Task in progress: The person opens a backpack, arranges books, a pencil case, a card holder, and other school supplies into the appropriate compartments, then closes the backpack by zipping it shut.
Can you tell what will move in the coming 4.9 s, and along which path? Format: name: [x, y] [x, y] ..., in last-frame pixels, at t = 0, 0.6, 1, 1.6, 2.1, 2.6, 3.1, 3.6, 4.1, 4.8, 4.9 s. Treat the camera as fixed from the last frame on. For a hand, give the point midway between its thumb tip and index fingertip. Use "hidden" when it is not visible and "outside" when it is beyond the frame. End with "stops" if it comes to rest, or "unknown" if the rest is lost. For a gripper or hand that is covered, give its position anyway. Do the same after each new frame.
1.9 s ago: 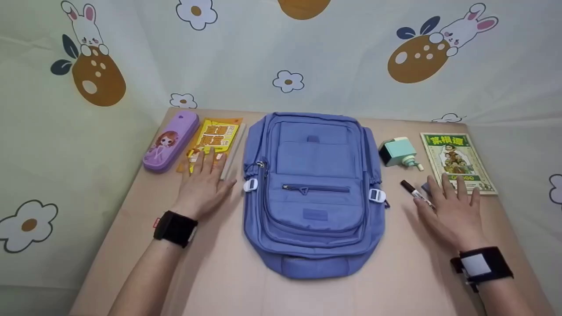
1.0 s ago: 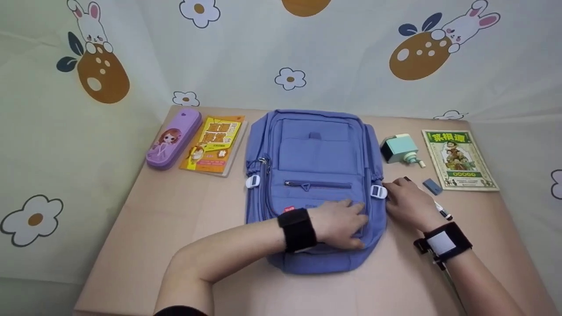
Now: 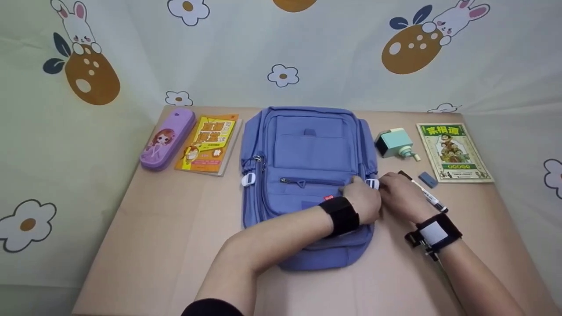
left hand: [370, 205] [358, 205] [360, 206] [359, 206] [358, 207] [360, 209] [358, 209] [360, 209] [366, 221] [352, 229] [349, 225]
right hand: [373, 190] [384, 188] [377, 185] [378, 187] [381, 198] [379, 196] [380, 198] [379, 212] [380, 217] [384, 218] [385, 219]

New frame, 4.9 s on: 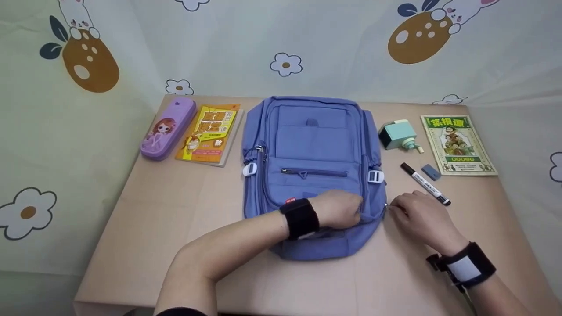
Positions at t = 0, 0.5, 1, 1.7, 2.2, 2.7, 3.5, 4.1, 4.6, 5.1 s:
left hand: [351, 217] [351, 213] [350, 214] [326, 228] [322, 219] [323, 219] [297, 223] [300, 214] [299, 215] [275, 220]
right hand: [387, 210] [386, 217] [378, 229] [373, 229] [372, 235] [358, 237] [344, 233] [340, 232] [315, 233] [316, 233]

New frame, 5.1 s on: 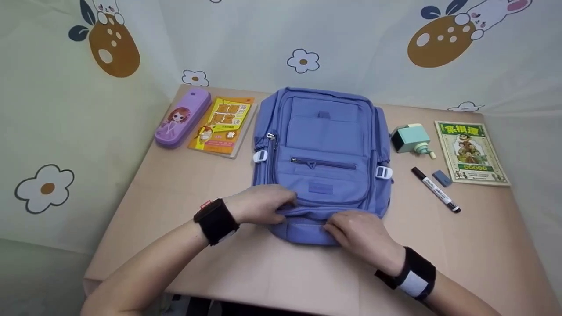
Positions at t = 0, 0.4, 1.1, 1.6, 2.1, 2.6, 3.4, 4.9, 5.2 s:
left hand: [284, 214] [277, 206] [280, 201] [279, 201] [278, 202] [278, 202] [286, 207] [274, 224] [256, 218]
right hand: [324, 230] [324, 232] [312, 228] [291, 225] [332, 210] [335, 220] [332, 214] stops

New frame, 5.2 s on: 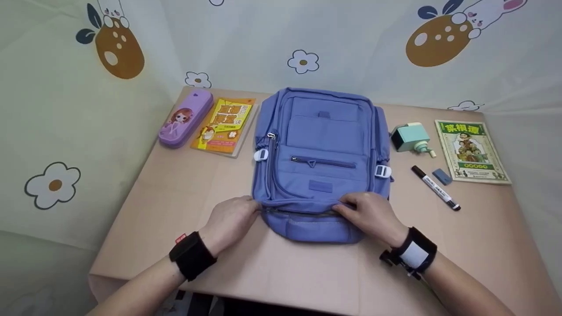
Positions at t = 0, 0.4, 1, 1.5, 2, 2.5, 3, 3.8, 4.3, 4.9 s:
left hand: [256, 215] [260, 217] [264, 218] [253, 213] [248, 206] [247, 205] [243, 188] [245, 183] [246, 183] [245, 163]
right hand: [332, 212] [325, 216] [302, 216] [308, 213] [304, 213] [296, 213] [296, 215] [293, 216] [281, 215] [283, 218]

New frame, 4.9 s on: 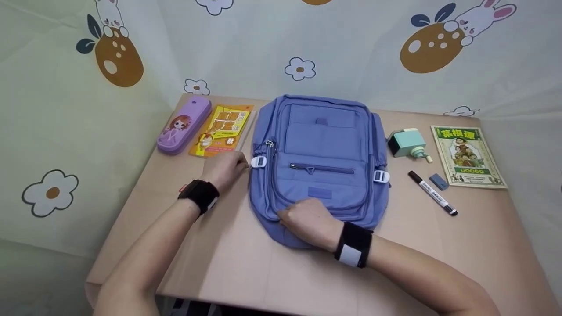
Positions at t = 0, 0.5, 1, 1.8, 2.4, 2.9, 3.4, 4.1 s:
left hand: [243, 169] [246, 159] [246, 160] [277, 202] [279, 184] [277, 169] [276, 155] [281, 149]
right hand: [281, 225] [283, 224] [306, 225] [332, 214] [337, 185] [340, 170] [350, 165] [375, 171]

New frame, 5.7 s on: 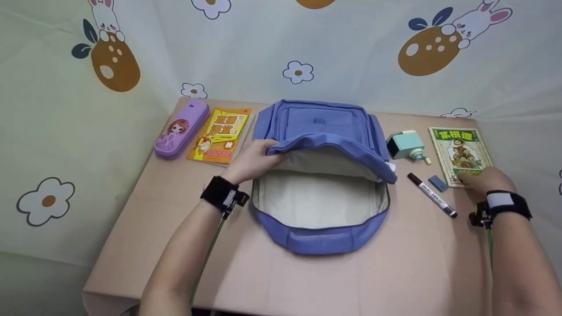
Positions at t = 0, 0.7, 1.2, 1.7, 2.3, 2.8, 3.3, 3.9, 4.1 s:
blue-purple backpack: [321, 176] [320, 176] [320, 176] [321, 176] [320, 177] [319, 177] [326, 164] stops
green and cream illustrated book: [463, 156] [465, 159] [466, 160] [469, 158] [469, 130] [410, 152] [341, 225] [340, 214] [345, 200]
left hand: [277, 160] [283, 161] [284, 162] [281, 163] [279, 161] [279, 158] [284, 156] [290, 150] [291, 150]

